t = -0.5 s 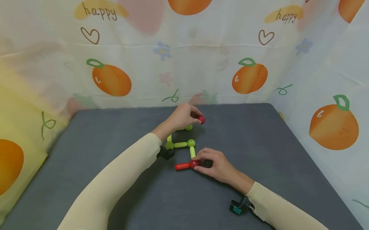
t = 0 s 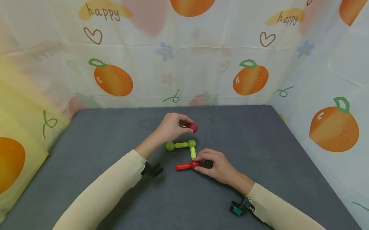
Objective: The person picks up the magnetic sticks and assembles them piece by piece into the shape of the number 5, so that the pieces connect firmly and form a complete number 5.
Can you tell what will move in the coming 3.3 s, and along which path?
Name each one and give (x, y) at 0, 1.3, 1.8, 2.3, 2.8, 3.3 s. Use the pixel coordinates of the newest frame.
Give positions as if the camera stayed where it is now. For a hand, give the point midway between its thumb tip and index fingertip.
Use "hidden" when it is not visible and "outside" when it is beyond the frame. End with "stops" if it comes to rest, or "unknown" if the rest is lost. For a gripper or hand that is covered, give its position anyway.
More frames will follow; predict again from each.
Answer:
red magnetic ball: (193, 128) (168, 156) (169, 164) (170, 167) stops
left hand: (190, 128) (165, 155) (166, 165) (166, 167) stops

